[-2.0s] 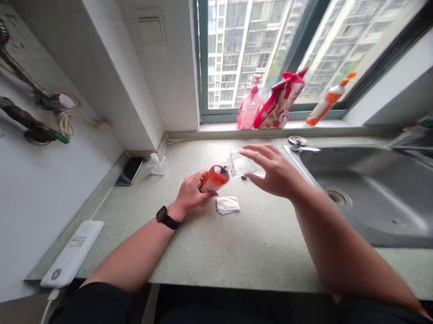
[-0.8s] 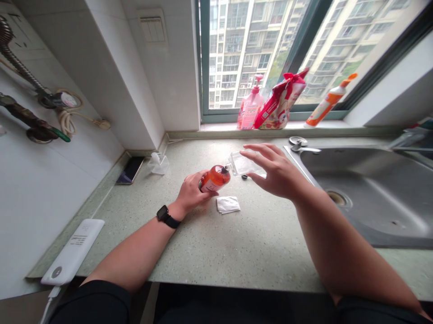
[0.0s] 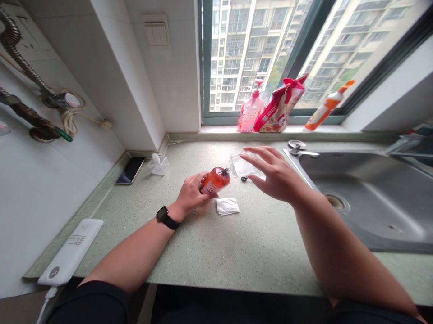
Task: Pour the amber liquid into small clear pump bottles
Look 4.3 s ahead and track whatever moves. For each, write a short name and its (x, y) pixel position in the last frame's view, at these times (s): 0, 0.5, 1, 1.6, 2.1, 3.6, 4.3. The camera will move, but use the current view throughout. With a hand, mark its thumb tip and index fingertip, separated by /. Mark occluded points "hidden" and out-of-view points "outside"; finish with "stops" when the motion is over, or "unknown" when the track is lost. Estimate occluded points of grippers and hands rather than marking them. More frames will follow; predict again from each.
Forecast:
small clear square bottle: (245, 166) (245, 166) (244, 166) (242, 165) (240, 164) (229, 161) (223, 159)
right hand: (249, 174)/(237, 155) (250, 173)/(237, 156) (250, 173)/(237, 156) (248, 172)/(233, 156) (246, 170)/(232, 156) (237, 167)/(219, 154) (231, 164)/(213, 155)

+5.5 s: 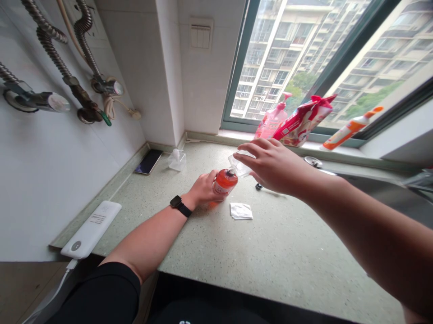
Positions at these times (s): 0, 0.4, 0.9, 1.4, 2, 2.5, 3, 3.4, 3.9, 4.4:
small clear square bottle: (241, 164) (235, 164) (234, 164) (232, 164) (228, 166) stops
right hand: (250, 166)/(231, 158) (246, 165)/(227, 159) (244, 165)/(228, 161) (243, 164)/(228, 162) (236, 164)/(226, 165) (236, 163)/(229, 166) (232, 164)/(228, 166) stops

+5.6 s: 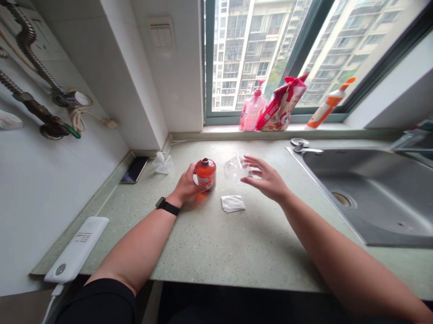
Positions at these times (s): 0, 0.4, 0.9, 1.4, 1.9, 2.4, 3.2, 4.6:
amber bottle with label: (205, 175) (197, 166) (207, 172) stops
small clear square bottle: (236, 169) (240, 174) (240, 176) (232, 185) (231, 187) (231, 194) (232, 199) (242, 203)
white pump head with tube: (269, 177) (269, 177) (269, 177) (269, 177) (269, 177) (273, 171) (269, 182) (242, 182)
left hand: (212, 185)/(204, 168) (204, 173)/(193, 164) (212, 178)/(197, 161) (235, 201)/(221, 175) (234, 202)/(223, 180) (233, 206)/(226, 184) (239, 214)/(229, 187) (239, 202)/(235, 187)
right hand: (241, 179)/(242, 158) (243, 180)/(245, 164) (243, 182)/(241, 165) (239, 196)/(234, 168) (267, 172)/(268, 164) (265, 174)/(265, 170) (262, 191)/(260, 184) (260, 182)/(244, 185)

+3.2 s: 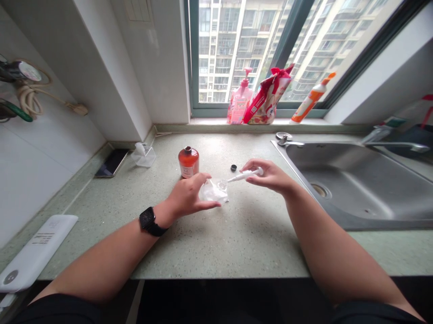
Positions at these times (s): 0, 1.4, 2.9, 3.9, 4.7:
small clear square bottle: (214, 191) (222, 194) (219, 198) (129, 171) (133, 173)
white pump head with tube: (250, 173) (224, 173) (225, 181) (123, 160) (126, 162)
left hand: (220, 205)/(211, 179) (219, 193)/(217, 179) (225, 207)/(218, 184) (139, 172)/(120, 164) (196, 174)/(183, 156)
right hand: (243, 181)/(241, 175) (240, 172)/(225, 176) (223, 188)/(218, 182) (236, 166)/(235, 163) (231, 169)/(225, 166)

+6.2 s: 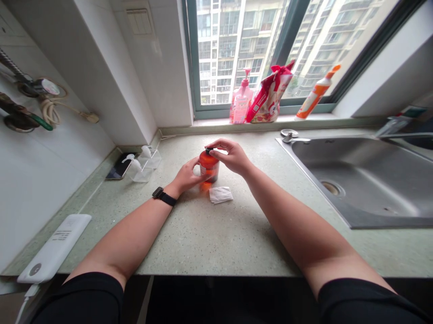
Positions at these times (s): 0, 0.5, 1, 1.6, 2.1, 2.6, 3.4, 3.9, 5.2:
amber bottle with label: (209, 167) (210, 167) (211, 168) (211, 168) (210, 169) (210, 168) (210, 168) (210, 167) (162, 154)
small black screw cap: (208, 150) (209, 152) (211, 153) (210, 153) (210, 154) (210, 153) (210, 153) (210, 153) (161, 144)
left hand: (213, 176)/(209, 161) (212, 176)/(211, 161) (212, 176)/(213, 164) (214, 177)/(213, 161) (213, 177)/(212, 163) (214, 176)/(210, 161) (214, 176)/(210, 159) (214, 176)/(210, 160) (169, 160)/(155, 140)
right hand: (208, 153)/(207, 150) (211, 153)/(210, 151) (215, 154)/(213, 150) (215, 155)/(213, 152) (214, 156)/(213, 153) (210, 150)/(207, 151) (209, 149)/(204, 150) (209, 155)/(205, 153) (224, 154)/(223, 145)

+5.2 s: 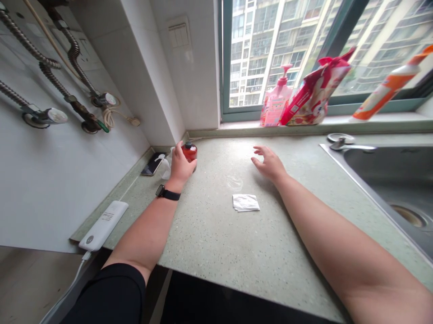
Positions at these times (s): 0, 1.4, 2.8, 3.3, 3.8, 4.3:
amber bottle with label: (189, 155) (185, 156) (185, 156) (187, 159) (198, 161) (227, 172)
small black screw cap: (188, 146) (181, 145) (181, 145) (183, 145) (193, 146) (226, 158)
left hand: (194, 161)/(183, 142) (234, 184)/(216, 189) (217, 163)/(216, 165) (192, 154)/(179, 135) (203, 162)/(191, 139) (236, 179)/(225, 151)
right hand: (252, 159)/(251, 149) (252, 170)/(254, 184) (244, 189)/(247, 199) (245, 188)/(246, 196) (247, 185)/(247, 193) (248, 183)/(247, 190)

